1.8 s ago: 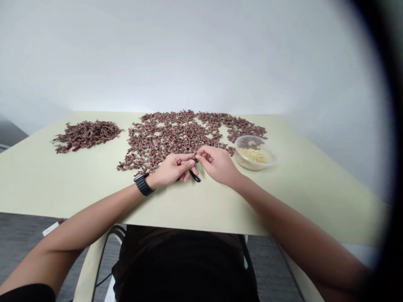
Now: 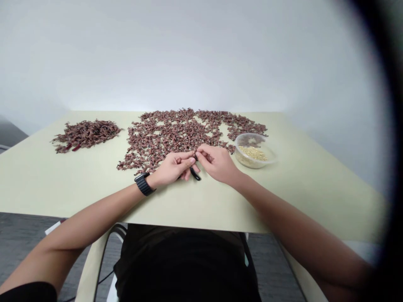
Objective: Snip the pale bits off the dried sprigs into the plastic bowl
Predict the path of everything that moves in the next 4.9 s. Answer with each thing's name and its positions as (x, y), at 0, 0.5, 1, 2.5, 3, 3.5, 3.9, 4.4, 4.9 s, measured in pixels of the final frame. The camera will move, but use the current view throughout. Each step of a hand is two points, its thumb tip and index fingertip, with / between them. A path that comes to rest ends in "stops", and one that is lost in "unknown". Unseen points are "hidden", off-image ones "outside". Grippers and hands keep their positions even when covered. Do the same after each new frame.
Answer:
small black-handled snips: (193, 173) (193, 172) (193, 173) (194, 172) (193, 172) (194, 173) (193, 173) (191, 161) (199, 137)
small dried reddish-brown sprig: (195, 155) (195, 155) (195, 156) (195, 157) (195, 156) (195, 157) (195, 156) (180, 147) (183, 146)
left hand: (197, 160)/(203, 161) (197, 162)/(201, 159) (196, 159)/(203, 160) (197, 157)/(202, 159) (197, 159)/(201, 165) (197, 160)/(200, 169) (198, 163)/(200, 168) (187, 149)/(186, 146) (184, 146)/(181, 153)
right hand: (198, 155)/(198, 159) (197, 155)/(200, 160) (197, 154)/(198, 158) (199, 156)/(198, 158) (200, 158)/(198, 161) (199, 161)/(200, 164) (198, 158)/(201, 164) (191, 172)/(204, 174) (215, 133)/(217, 148)

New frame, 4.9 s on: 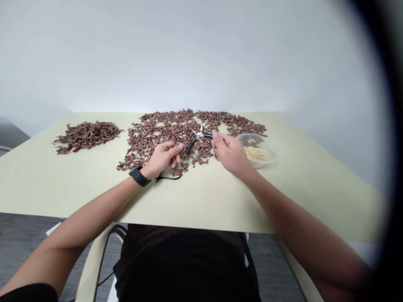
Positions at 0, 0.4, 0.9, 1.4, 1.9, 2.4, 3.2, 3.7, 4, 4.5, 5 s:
small black-handled snips: (198, 138) (194, 147) (194, 153) (194, 153) (195, 153) (195, 156) (197, 155) (197, 158) (197, 158) (197, 158) (199, 154)
left hand: (183, 146)/(181, 154) (191, 155)/(188, 163) (194, 160)/(184, 170) (192, 155)/(186, 167) (193, 156)/(189, 167) (195, 160)/(183, 173) (189, 152)/(185, 160) (186, 152)/(186, 157) (187, 153)/(188, 156) (186, 152)/(189, 149) (183, 145)/(185, 149)
right hand: (214, 134)/(216, 148) (204, 143)/(204, 147) (191, 164)/(198, 138) (193, 160)/(193, 146) (189, 164)/(194, 149) (193, 163)/(192, 148) (194, 160)/(199, 160) (193, 163)/(200, 167) (194, 162)/(199, 167) (199, 155)/(196, 167) (198, 159)/(202, 158)

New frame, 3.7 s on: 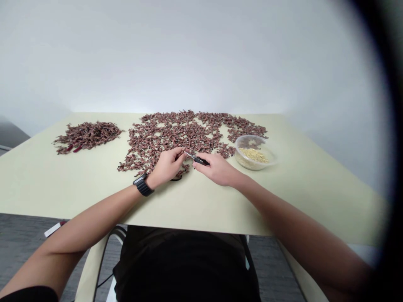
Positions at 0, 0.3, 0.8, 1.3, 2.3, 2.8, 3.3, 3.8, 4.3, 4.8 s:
left hand: (187, 154)/(187, 159) (188, 154)/(189, 158) (188, 154)/(190, 150) (185, 147)/(187, 150) (189, 155)/(186, 153) (184, 149)/(183, 148) (187, 151)/(186, 152) (187, 151)/(186, 153) (186, 151)/(185, 150) (186, 151)/(187, 153)
right hand: (195, 165)/(201, 168) (195, 164)/(200, 168) (200, 156)/(198, 168) (200, 161)/(204, 159) (193, 162)/(194, 168) (195, 158)/(201, 162) (196, 161)/(200, 160) (194, 161)/(200, 164) (195, 161)/(201, 162) (197, 162)/(201, 160)

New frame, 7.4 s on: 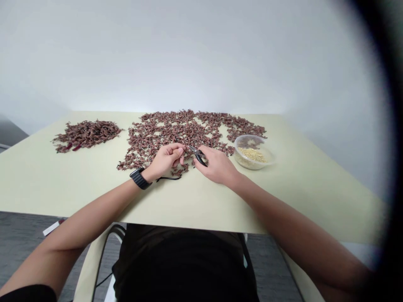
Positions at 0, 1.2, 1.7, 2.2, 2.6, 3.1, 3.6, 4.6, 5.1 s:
right hand: (197, 160)/(201, 159) (195, 157)/(197, 162) (197, 161)/(201, 160) (194, 161)/(198, 162) (192, 157)/(192, 164) (194, 161)/(199, 160) (196, 162)/(199, 160) (192, 157)/(192, 166) (196, 161)/(200, 159)

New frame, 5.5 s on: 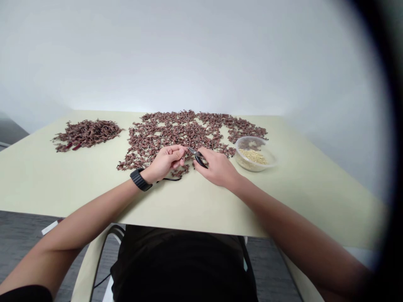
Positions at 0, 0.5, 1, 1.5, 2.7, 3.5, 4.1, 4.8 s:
right hand: (196, 162)/(200, 160) (190, 161)/(192, 165) (191, 159)/(192, 166) (196, 159)/(200, 158) (199, 160)/(198, 153) (195, 160)/(197, 166) stops

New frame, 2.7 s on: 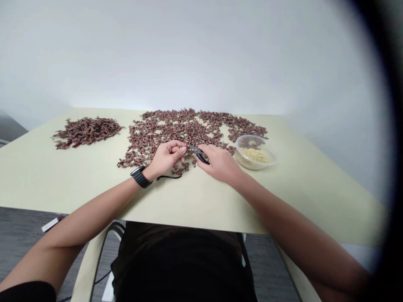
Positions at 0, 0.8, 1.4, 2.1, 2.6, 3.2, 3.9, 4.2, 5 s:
small black-handled snips: (199, 153) (196, 153) (196, 153) (197, 156) (197, 156) (198, 155) (196, 156) (196, 161) (196, 157)
left hand: (188, 149)/(187, 148) (190, 151)/(188, 149) (190, 152)/(188, 149) (185, 155)/(183, 151) (185, 156)/(184, 151) (186, 149)/(187, 150) (189, 154)/(189, 160) (181, 153)/(188, 148) (189, 155)/(190, 162)
right hand: (199, 159)/(198, 151) (196, 158)/(197, 164) (195, 158)/(196, 163) (195, 162)/(194, 165) (195, 162)/(193, 165) (195, 162)/(197, 164) (194, 163)/(194, 164) (193, 160)/(192, 168) (195, 164)/(197, 164)

